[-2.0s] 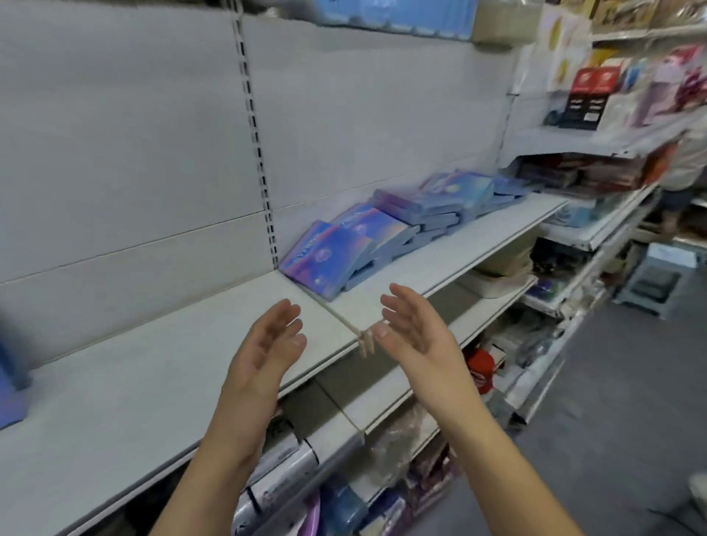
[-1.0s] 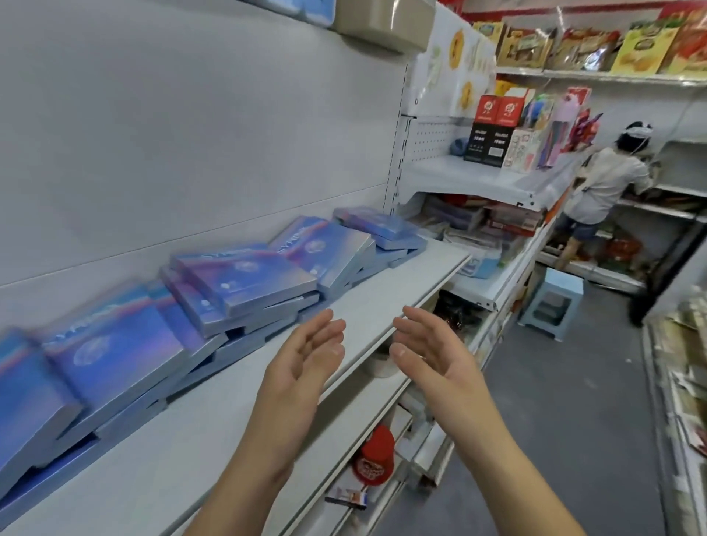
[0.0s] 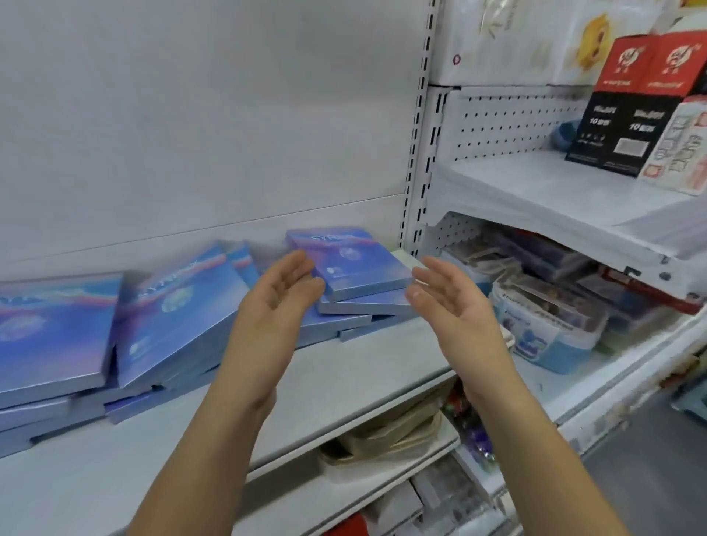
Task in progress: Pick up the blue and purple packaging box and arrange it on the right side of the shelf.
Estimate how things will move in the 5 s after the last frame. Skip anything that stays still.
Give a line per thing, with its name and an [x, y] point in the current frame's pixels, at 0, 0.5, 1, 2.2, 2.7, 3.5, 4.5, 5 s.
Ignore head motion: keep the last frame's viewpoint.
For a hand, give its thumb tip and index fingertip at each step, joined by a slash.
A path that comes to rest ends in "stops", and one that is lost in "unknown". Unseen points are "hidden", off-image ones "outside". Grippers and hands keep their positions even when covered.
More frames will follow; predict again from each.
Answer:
holographic blue-purple SYRINX box: [349, 261] [349, 261] [356, 232] outside hidden hidden hidden hidden
holographic blue-purple SYRINX box: [370, 302] [370, 302] [370, 302] [237, 286] hidden hidden hidden hidden
left hand: [321, 284]/[310, 254] [353, 246]/[300, 223] [334, 233]/[298, 180] outside unknown
right hand: [410, 290]/[419, 258] [416, 246]/[417, 228] [408, 244]/[398, 253] [270, 267]/[245, 241] unknown

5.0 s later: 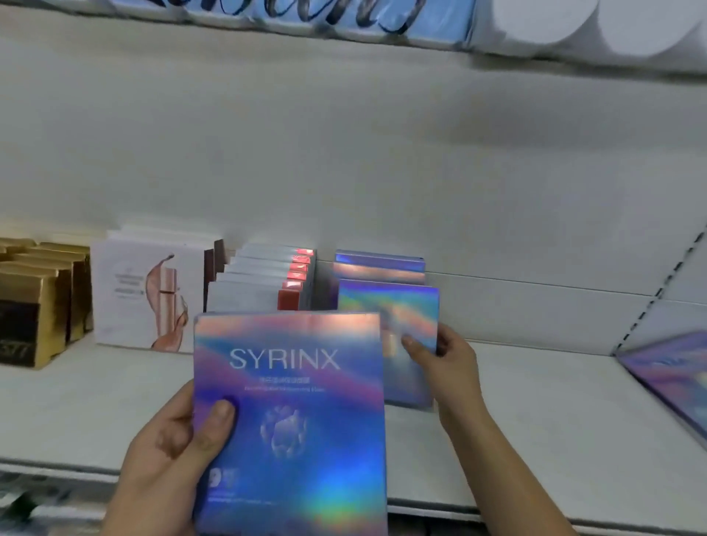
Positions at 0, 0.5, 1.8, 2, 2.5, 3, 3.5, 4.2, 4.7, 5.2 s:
holographic blue-purple SYRINX box: [289, 425] [249, 493] [378, 351] [375, 345] [369, 332] stops
holographic blue-purple SYRINX box: [392, 337] [371, 330] [377, 282] [377, 282] [377, 282] [377, 282] hidden hidden hidden hidden
left hand: [239, 414]/[257, 402] [183, 473]/[203, 436] [294, 457]/[280, 415] [301, 463]/[286, 415] [397, 448]/[398, 374] outside unknown
right hand: [406, 342]/[412, 326] [399, 325]/[417, 321] [407, 365]/[419, 353] [402, 355]/[419, 343] [489, 435]/[517, 391] outside unknown

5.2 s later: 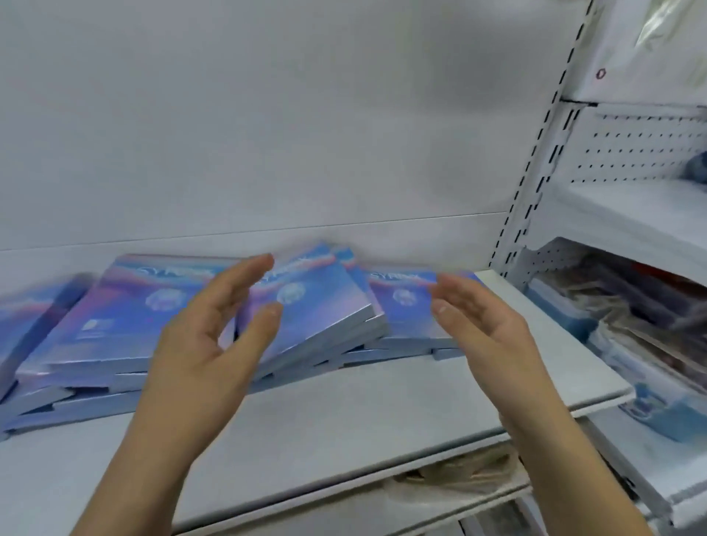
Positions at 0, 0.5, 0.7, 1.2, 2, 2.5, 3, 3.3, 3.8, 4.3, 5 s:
holographic blue-purple SYRINX box: [149, 309] [169, 311] [171, 310] [190, 303] outside hidden hidden hidden hidden hidden hidden
holographic blue-purple SYRINX box: [304, 304] [295, 303] [299, 302] [369, 276] [139, 383] outside hidden hidden hidden hidden outside
left hand: [269, 313]/[273, 259] [167, 282]/[115, 297] [173, 291]/[110, 317] [175, 278]/[121, 259] outside unknown
right hand: [433, 305]/[432, 282] [303, 285]/[337, 251] [328, 281]/[343, 277] [405, 256]/[396, 262] [204, 388]/[176, 338] outside outside unknown

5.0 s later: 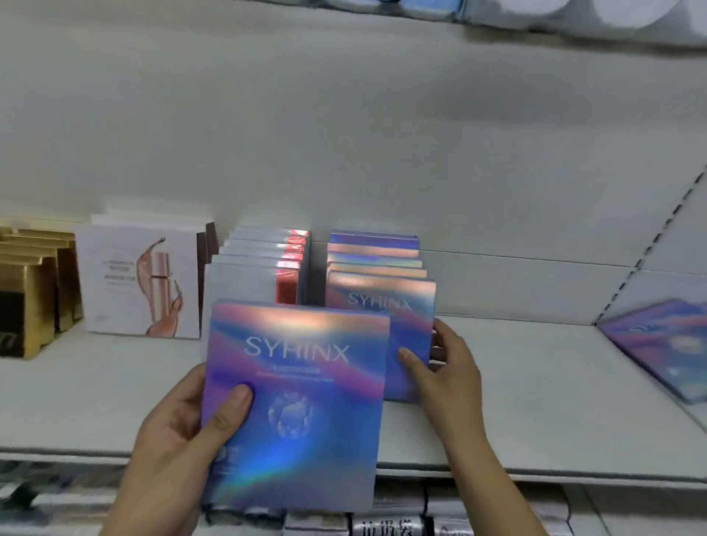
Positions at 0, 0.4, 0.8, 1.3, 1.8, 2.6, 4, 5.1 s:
holographic blue-purple SYRINX box: [295, 407] [285, 431] [350, 418] [385, 357] [376, 353] [379, 295] stops
holographic blue-purple SYRINX box: [384, 326] [378, 316] [382, 294] [382, 294] [382, 294] hidden hidden hidden
left hand: [248, 404]/[263, 369] [253, 418]/[257, 384] [310, 407]/[314, 374] [289, 400]/[284, 376] [278, 416]/[283, 389] outside outside outside
right hand: [404, 351]/[420, 321] [400, 350]/[414, 322] [407, 414]/[404, 380] [420, 364]/[430, 335] [406, 356]/[423, 335] outside outside outside

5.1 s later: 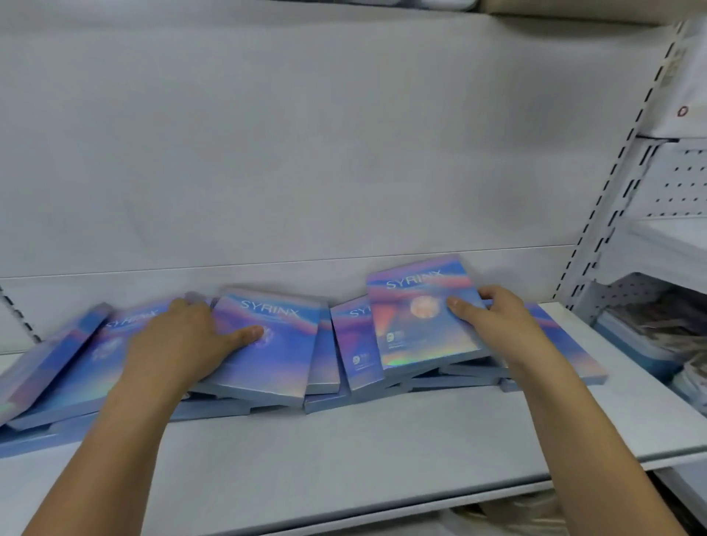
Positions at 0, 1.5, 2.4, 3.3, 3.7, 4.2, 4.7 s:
holographic blue-purple SYRINX box: [261, 345] hidden hidden hidden outside hidden outside
holographic blue-purple SYRINX box: [425, 313] outside outside outside outside outside outside
right hand: [446, 296]/[460, 298] outside outside outside outside outside outside

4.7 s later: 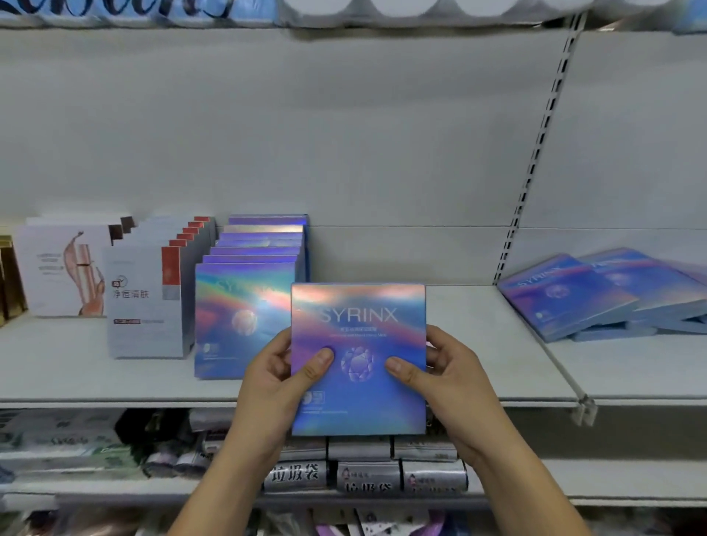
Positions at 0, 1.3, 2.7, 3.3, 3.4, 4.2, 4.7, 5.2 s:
holographic blue-purple SYRINX box: [358, 360] [363, 261] [368, 245] stops
holographic blue-purple SYRINX box: [563, 295] [563, 295] [554, 300] [551, 298] [550, 297] [492, 294] [378, 324] [365, 360]
holographic blue-purple SYRINX box: [644, 281] [644, 281] [600, 289] [612, 292] [618, 288] [574, 276] [433, 297] [367, 267]
left hand: [340, 357]/[331, 332] [341, 381]/[328, 338] [584, 281]/[548, 312] [594, 295]/[536, 290] [586, 295]/[531, 271] [547, 294]/[471, 282] [383, 322]/[356, 304] [339, 354]/[337, 333]
right hand: [391, 364]/[394, 335] [376, 263]/[382, 253] [650, 275]/[659, 279] [662, 273]/[675, 265] [672, 269]/[689, 259] [646, 280]/[640, 254] [461, 295]/[456, 277] [378, 275]/[386, 267]

